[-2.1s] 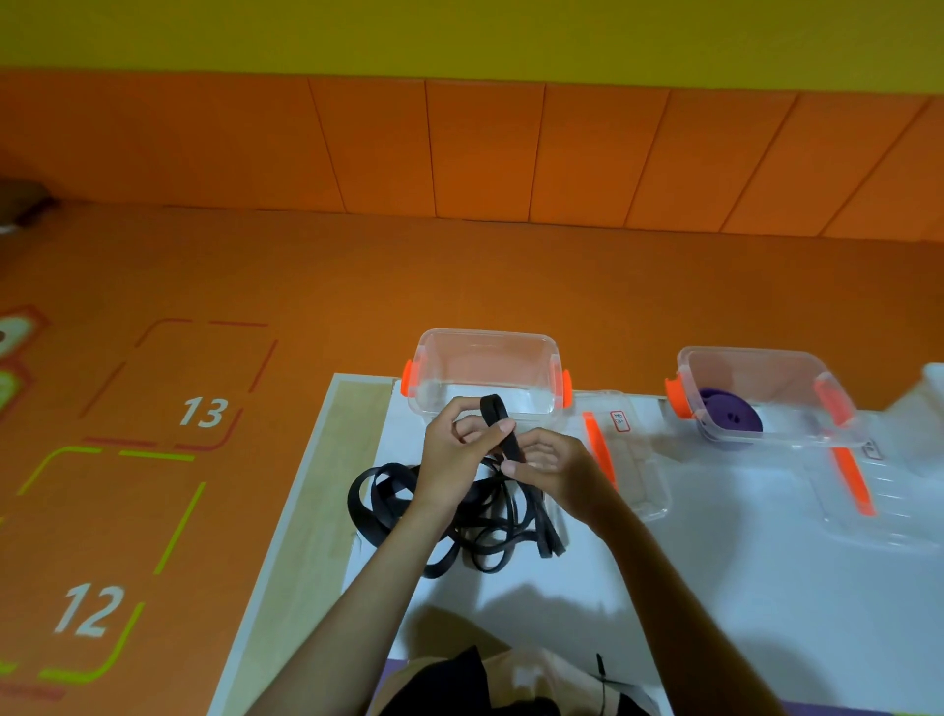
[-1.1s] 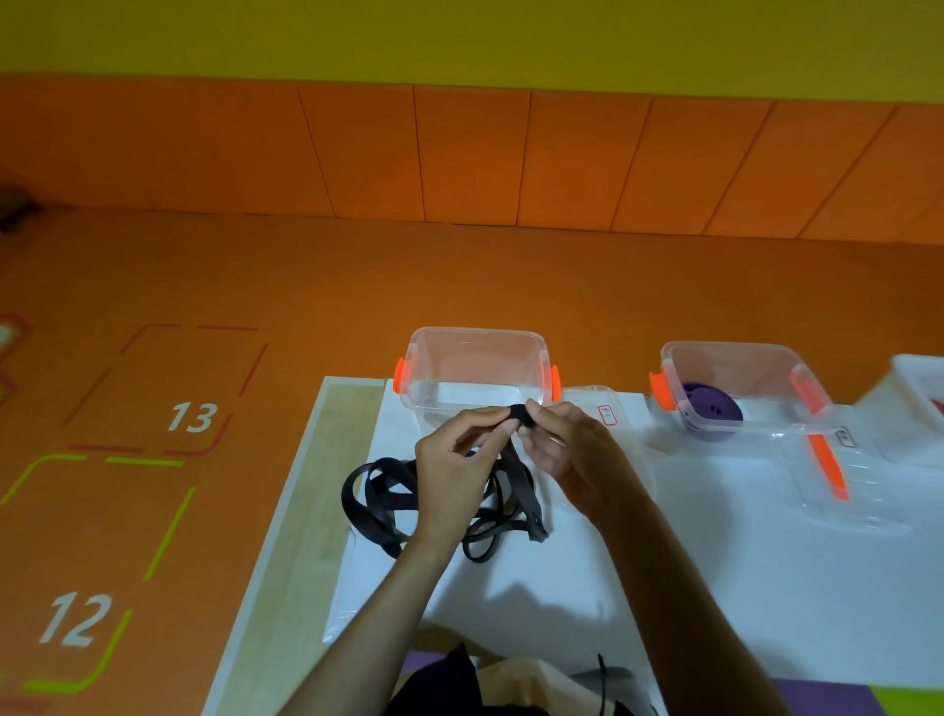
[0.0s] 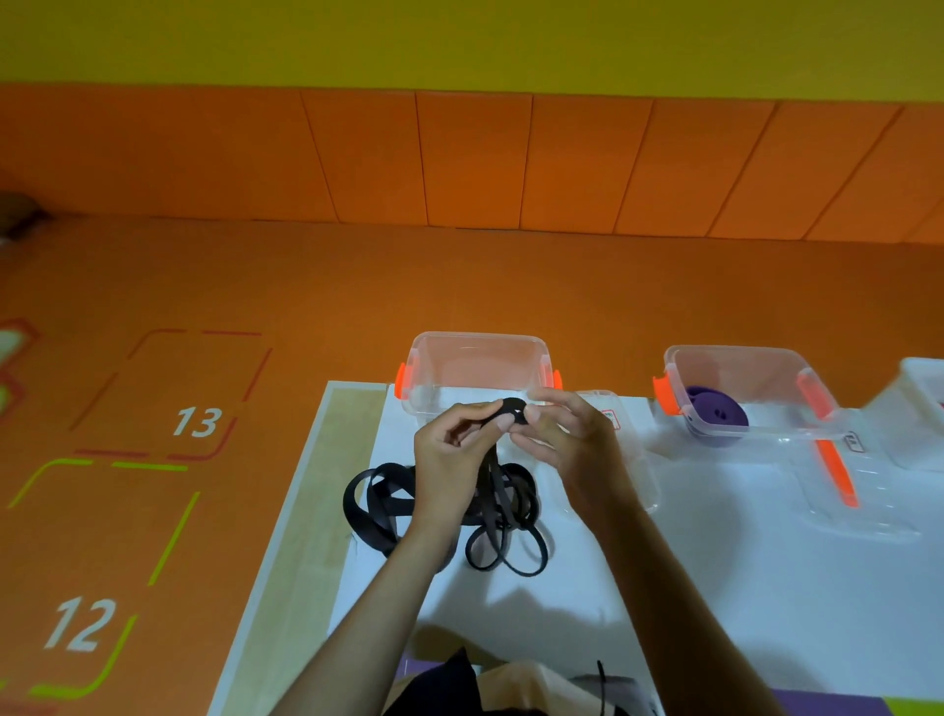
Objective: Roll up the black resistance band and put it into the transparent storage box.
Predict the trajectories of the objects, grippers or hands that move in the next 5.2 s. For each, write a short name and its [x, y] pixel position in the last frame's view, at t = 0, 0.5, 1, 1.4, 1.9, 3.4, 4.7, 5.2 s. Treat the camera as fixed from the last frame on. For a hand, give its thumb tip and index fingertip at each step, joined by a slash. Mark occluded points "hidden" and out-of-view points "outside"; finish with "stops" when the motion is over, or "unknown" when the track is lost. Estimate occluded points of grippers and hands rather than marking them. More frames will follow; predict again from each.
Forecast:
narrow black resistance band: [499, 465] [495, 451] [518, 387] [521, 392] [522, 387] [552, 387] [536, 376] [552, 367]
left hand: [506, 416]/[500, 404] [506, 405]/[506, 385] [513, 398]/[509, 392] [512, 397]/[506, 382] [516, 388]/[507, 373] [542, 400]/[534, 369] [518, 385]/[514, 364] [534, 369]/[532, 348]
right hand: [526, 409]/[527, 400] [520, 409]/[523, 382] [531, 385]/[538, 367] [532, 387]/[545, 386] [534, 382]/[546, 376] [570, 380]/[575, 366] [553, 365]/[551, 352] [569, 358]/[573, 334]

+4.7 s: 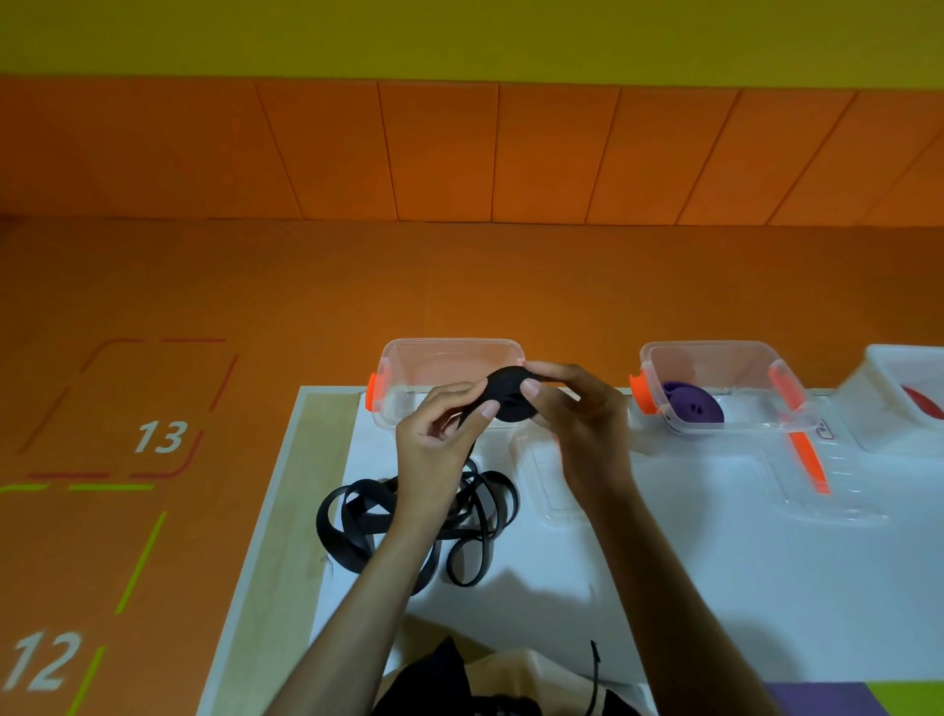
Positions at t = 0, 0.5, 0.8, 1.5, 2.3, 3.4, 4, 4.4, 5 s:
narrow black resistance band: [510, 394] [526, 386] [533, 405] [503, 409] [525, 364] [528, 386] [513, 385] [521, 389] [502, 401]
left hand: [491, 404]/[487, 383] [507, 388]/[504, 367] [519, 390]/[510, 378] [488, 404]/[479, 379] [502, 354]/[491, 323] [507, 376]/[490, 366] [492, 377]/[483, 345] [494, 388]/[486, 353] [479, 385]/[467, 370]
right hand: [528, 383]/[525, 367] [544, 376]/[548, 349] [541, 390]/[560, 389] [520, 401]/[531, 395] [544, 349]/[562, 329] [536, 358]/[558, 360] [526, 368]/[536, 352] [535, 363]/[543, 345] [514, 372]/[536, 372]

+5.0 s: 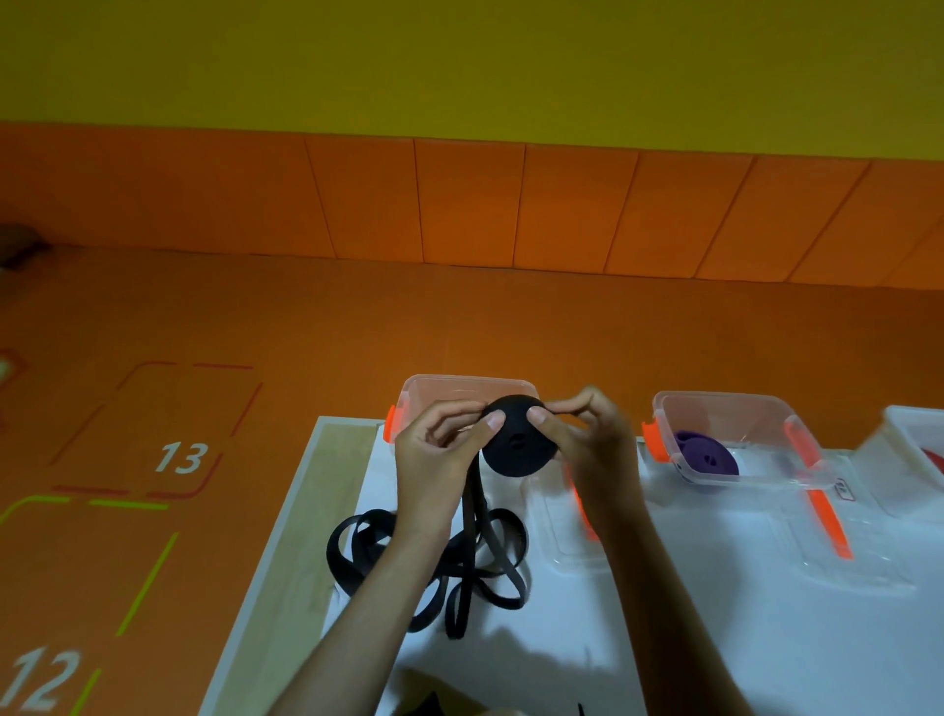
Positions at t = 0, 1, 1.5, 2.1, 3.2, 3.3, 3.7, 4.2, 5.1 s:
narrow black resistance band: [516, 435] [531, 438] [519, 439] [517, 440] [517, 446] [520, 452] [529, 460] [508, 469] [523, 494]
left hand: [495, 419]/[485, 405] [501, 429]/[496, 407] [494, 421]/[491, 401] [497, 415]/[492, 397] [490, 430]/[489, 406] [496, 431]/[483, 414] [498, 446]/[489, 419] [487, 456]/[475, 433] [501, 472]/[490, 457]
right hand: [529, 409]/[549, 411] [553, 409]/[549, 382] [525, 418]/[554, 413] [534, 419]/[561, 417] [539, 427]/[548, 410] [536, 433]/[546, 417] [544, 439]/[557, 417] [528, 458]/[556, 448] [523, 465]/[546, 455]

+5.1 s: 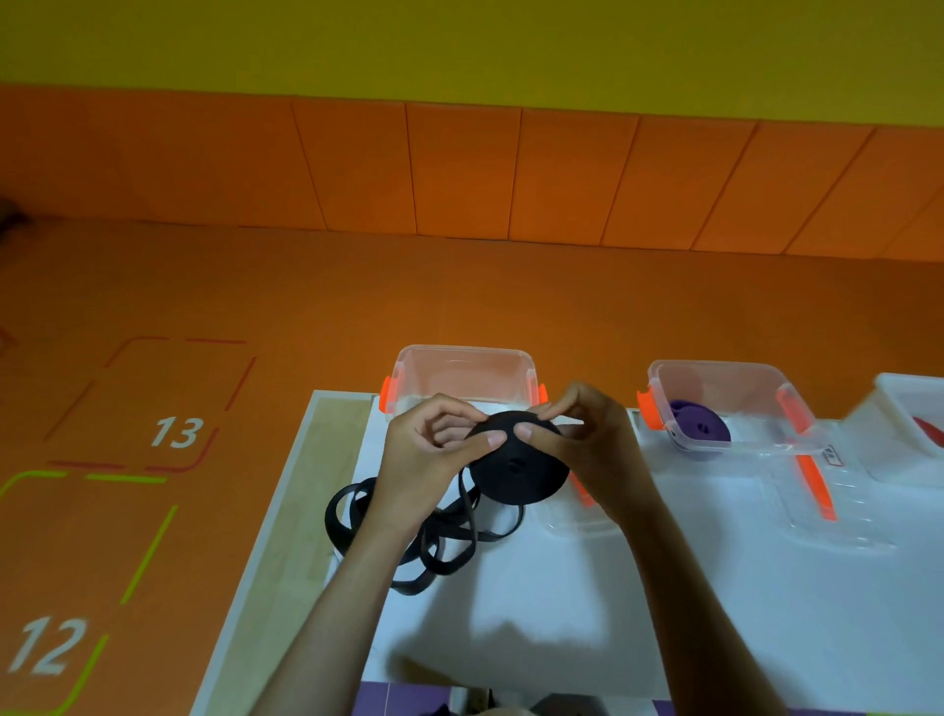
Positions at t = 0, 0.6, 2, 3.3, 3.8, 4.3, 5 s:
narrow black resistance band: [518, 458] [589, 467] [567, 535] [459, 385] [466, 411] stops
wide black resistance band: [363, 518] [363, 518] [363, 518] [363, 518] [363, 518] [363, 518] [409, 409]
left hand: [496, 435]/[485, 422] [548, 461]/[548, 427] [540, 505]/[524, 485] [444, 370]/[434, 366] [449, 391]/[447, 390] [452, 400]/[448, 398] [416, 492]/[421, 477]
right hand: [518, 429]/[541, 419] [598, 437]/[603, 419] [581, 494]/[592, 480] [473, 378]/[485, 379] [485, 417]/[487, 415] [483, 416]/[488, 416] [498, 535]/[487, 507]

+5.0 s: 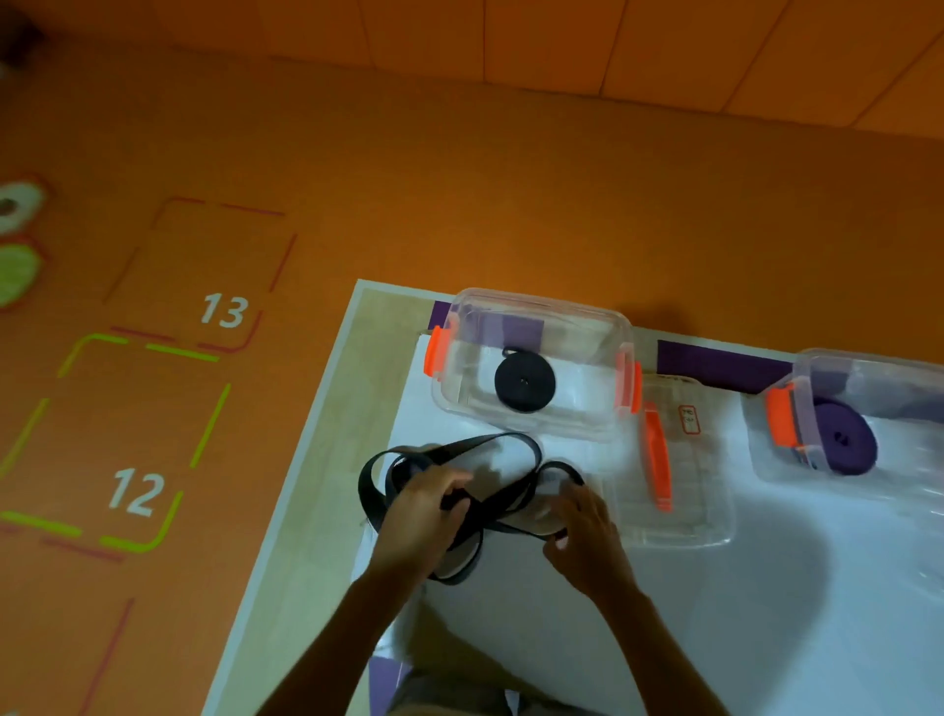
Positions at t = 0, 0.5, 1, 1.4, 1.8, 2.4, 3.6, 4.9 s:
wide black resistance band: [469, 508] [457, 495] [486, 519] [522, 553] [573, 574] [594, 560] [547, 524] [475, 535]
left hand: [463, 495]/[470, 475] [506, 517]/[514, 469] [511, 562]/[520, 548] [522, 634]/[536, 620] [561, 681]/[572, 668] [558, 639]/[566, 630] [565, 595]/[554, 558] [481, 471]/[483, 471]
right hand: [554, 539]/[545, 503] [563, 557]/[554, 547] [569, 592]/[613, 514] [601, 617]/[600, 552] [686, 674]/[673, 578] [735, 632]/[690, 554] [583, 541]/[588, 546] [515, 490]/[508, 463]

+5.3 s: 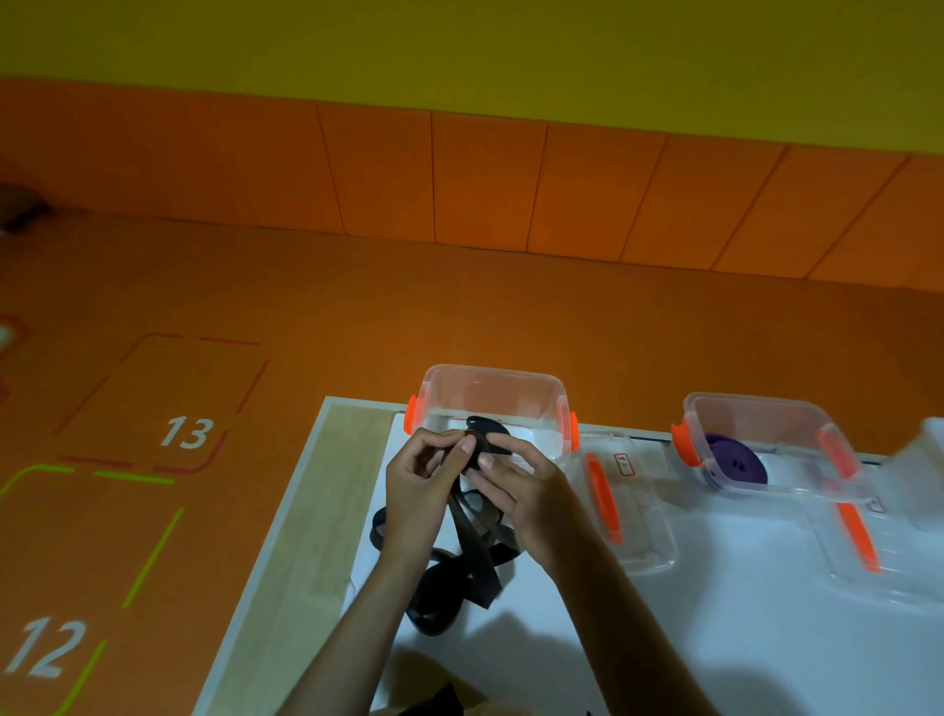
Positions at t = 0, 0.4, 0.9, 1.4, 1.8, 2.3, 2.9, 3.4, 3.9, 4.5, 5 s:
wide black resistance band: [468, 531] [457, 526] [469, 525] [472, 527] [476, 524] [461, 514] stops
left hand: [469, 443]/[466, 444] [464, 436]/[460, 445] [471, 448]/[468, 442] [474, 449]/[475, 438] [491, 463]/[486, 420] [468, 447]/[465, 431] [465, 430]/[465, 422] [472, 438]/[479, 434] [469, 446]/[469, 435] [475, 450]/[473, 437] [466, 442]/[473, 432]
right hand: [483, 460]/[481, 438] [486, 447]/[484, 431] [500, 435]/[495, 427] [488, 457]/[496, 459] [495, 449]/[504, 445] [497, 434]/[500, 441] [484, 449]/[489, 427] [489, 447]/[497, 422] [495, 437]/[505, 438] [496, 438]/[505, 424] [493, 443]/[503, 426]

